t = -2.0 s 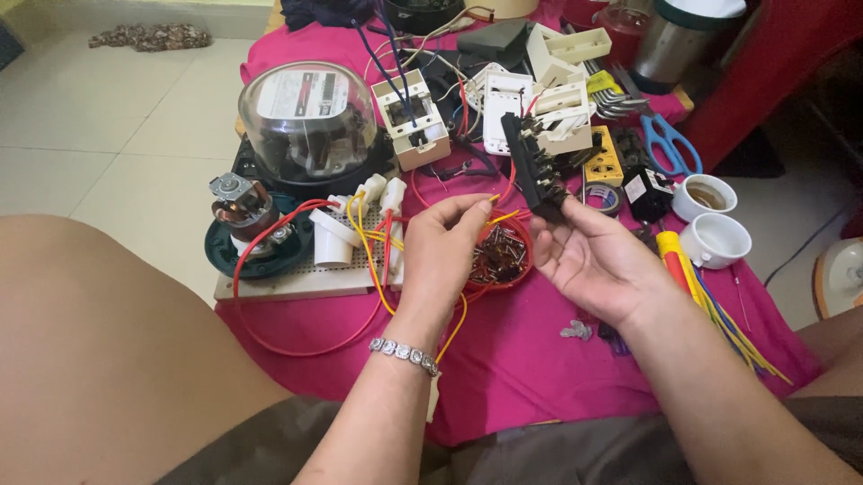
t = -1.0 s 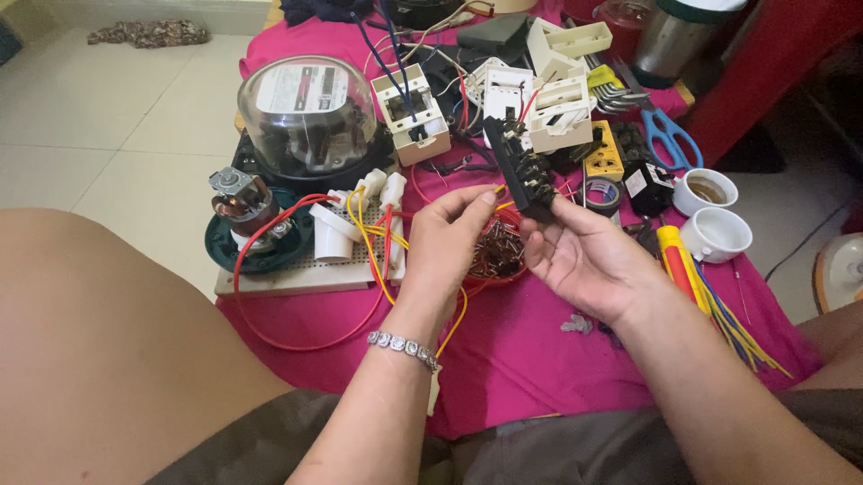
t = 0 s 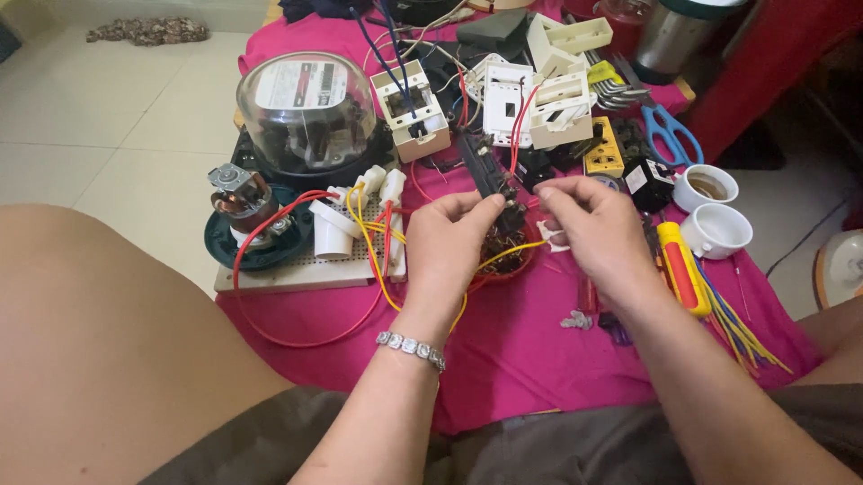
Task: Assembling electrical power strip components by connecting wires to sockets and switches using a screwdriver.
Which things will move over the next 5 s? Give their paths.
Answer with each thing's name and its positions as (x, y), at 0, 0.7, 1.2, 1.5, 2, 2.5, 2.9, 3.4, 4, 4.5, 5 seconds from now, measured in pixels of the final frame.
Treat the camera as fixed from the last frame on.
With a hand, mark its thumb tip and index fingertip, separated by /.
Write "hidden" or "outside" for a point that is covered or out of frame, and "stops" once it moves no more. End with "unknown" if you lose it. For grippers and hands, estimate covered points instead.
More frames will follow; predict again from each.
black socket plate: (491, 178) (457, 163) (458, 163) (443, 159) (418, 149) (420, 149) (425, 152) (423, 154) (429, 153) (437, 150) (439, 149)
long screwdriver with red handle: (587, 287) (589, 238) (617, 193) (578, 228) (550, 260) (554, 258) (552, 258) (547, 270) (547, 271) (537, 276) (547, 270)
left hand: (501, 205)/(493, 202) (445, 191)/(449, 183) (440, 190)/(444, 184) (431, 190)/(435, 178) (408, 182)/(412, 172) (410, 180)/(416, 168) (413, 183)/(414, 172) (412, 183)/(417, 173) (417, 183)/(423, 174) stops
right hand: (542, 194)/(540, 189) (578, 259)/(602, 266) (614, 214)/(614, 209) (597, 243)/(579, 249) (560, 288)/(543, 263) (566, 287)/(546, 259) (566, 284)/(550, 259) (562, 295)/(541, 270) (562, 289)/(539, 268) (552, 298)/(522, 268) (575, 288)/(551, 278)

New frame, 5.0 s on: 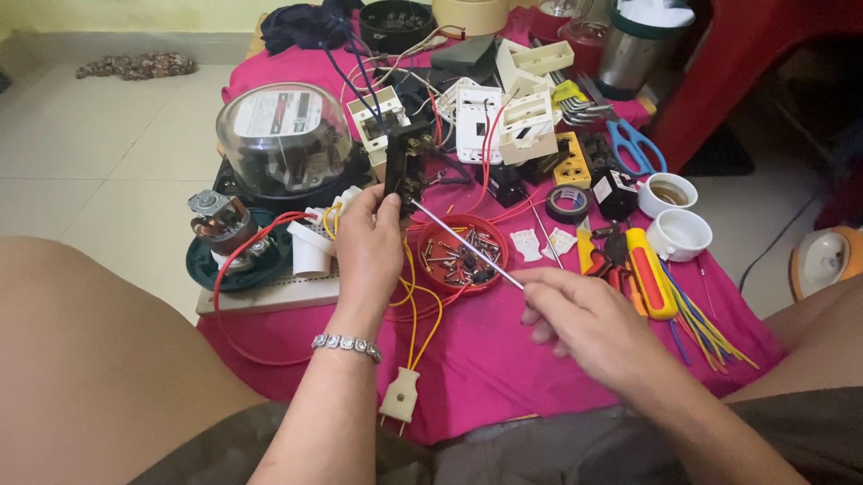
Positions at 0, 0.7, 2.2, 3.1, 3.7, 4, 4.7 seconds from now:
black socket plate: (407, 166) (441, 167) (431, 186) (477, 199) (470, 198) (471, 208) (467, 205)
long screwdriver with red handle: (506, 275) (511, 285) (559, 250) (527, 192) stops
yellow cord with cream plug: (427, 291) (427, 291) (437, 295) (481, 280) (492, 258) (500, 271) (498, 261)
left hand: (390, 198)/(396, 189) (418, 200)/(426, 190) (417, 198)/(420, 206) (479, 230)/(482, 219) (462, 220)/(467, 218) (459, 214)/(465, 215) (461, 210)/(460, 213)
right hand: (537, 291)/(517, 283) (525, 290)/(507, 300) (531, 236)/(522, 236) (498, 209)/(496, 197) (498, 210)/(493, 199) (492, 214)/(488, 203) (493, 216)/(490, 199)

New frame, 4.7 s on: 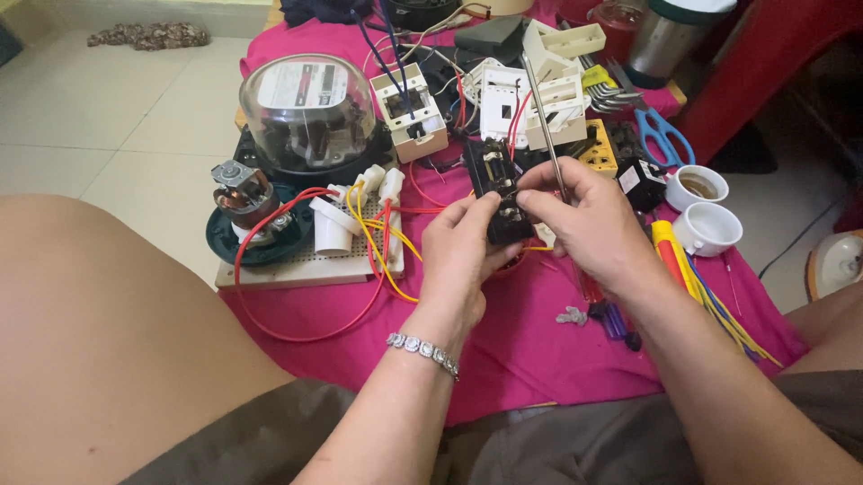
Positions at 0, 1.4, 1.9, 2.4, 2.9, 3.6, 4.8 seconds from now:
black socket plate: (498, 190) (495, 186) (482, 176) (483, 176) (509, 180) (528, 178) (531, 179)
long screwdriver with red handle: (560, 181) (555, 181) (537, 184) (526, 199) (596, 188) (605, 171) (617, 175)
yellow cord with cream plug: (533, 248) (529, 241) (526, 246) (522, 252) (519, 258) (498, 275) (505, 272)
left hand: (493, 194)/(488, 198) (492, 191)/(489, 196) (490, 187)/(487, 190) (486, 190)/(481, 197) (499, 178)/(496, 187) (524, 208)/(506, 200) (507, 210)/(512, 194)
right hand: (525, 202)/(522, 184) (521, 200)/(521, 197) (507, 209)/(508, 203) (500, 210)/(500, 204) (543, 178)/(546, 190) (538, 187)/(544, 173) (548, 181)/(548, 174)

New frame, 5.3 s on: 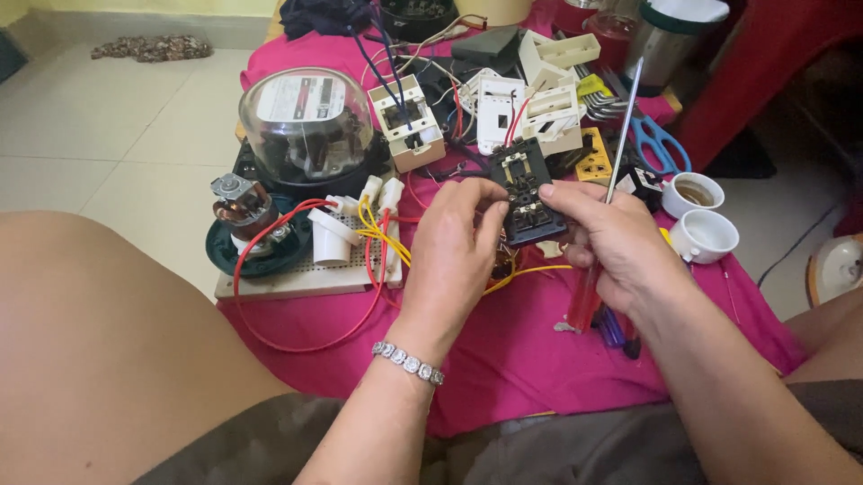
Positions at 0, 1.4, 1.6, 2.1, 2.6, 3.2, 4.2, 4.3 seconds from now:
black socket plate: (527, 193) (519, 197) (518, 198) (517, 196) (511, 189) (424, 157) (399, 165) (401, 165)
long screwdriver with red handle: (611, 191) (599, 196) (598, 196) (602, 189) (608, 180) (562, 220) (547, 282) (539, 279)
yellow cord with cream plug: (499, 284) (497, 282) (496, 282) (475, 294) (445, 336) (451, 273) stops
left hand: (501, 211)/(505, 202) (498, 209)/(501, 215) (498, 208)/(499, 216) (505, 212)/(484, 209) (513, 213)/(507, 206) (437, 181)/(433, 169) (411, 189)/(409, 180) (414, 188)/(411, 181)
right hand: (543, 193)/(542, 189) (539, 203)/(539, 196) (540, 204)/(540, 195) (539, 201)/(535, 188) (538, 187)/(541, 174) (555, 235)/(542, 211) (554, 326)/(538, 275) (554, 323)/(536, 281)

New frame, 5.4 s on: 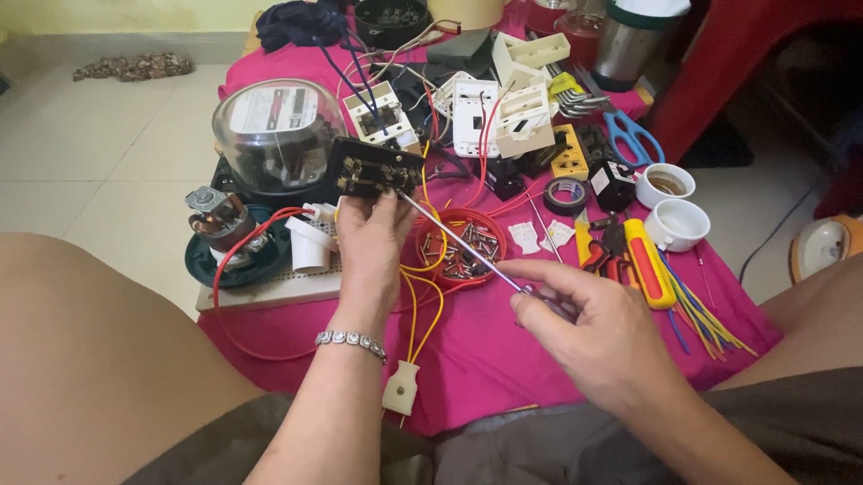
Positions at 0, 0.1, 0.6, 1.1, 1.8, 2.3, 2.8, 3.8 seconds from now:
right hand: (523, 310)/(501, 276) (523, 309)/(501, 274) (536, 287)/(500, 276) (537, 281)/(519, 295) (528, 293)/(518, 291) (524, 300)/(522, 289) (527, 301)/(517, 286) (540, 278)/(516, 288)

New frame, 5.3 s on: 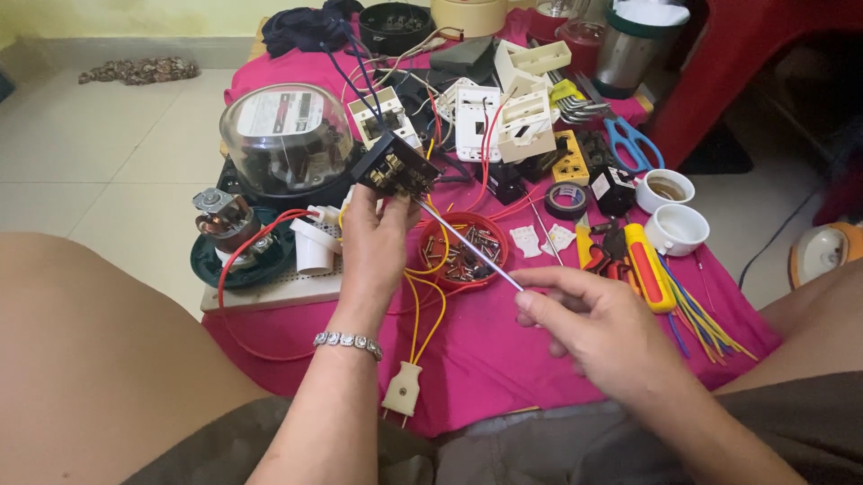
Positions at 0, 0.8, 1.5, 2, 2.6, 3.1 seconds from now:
black socket plate: (396, 168) (401, 168) (403, 171) (404, 174) (406, 170) (378, 167)
long screwdriver with red handle: (515, 284) (519, 286) (530, 286) (526, 288) (531, 289) (535, 263)
left hand: (403, 196)/(404, 184) (407, 199)/(408, 185) (411, 201)/(411, 181) (413, 201)/(410, 185) (414, 201)/(417, 180) (385, 183)/(393, 189)
right hand: (528, 305)/(513, 284) (538, 289)/(512, 282) (531, 311)/(519, 280) (535, 304)/(520, 286) (552, 294)/(528, 307) (555, 275)/(527, 262)

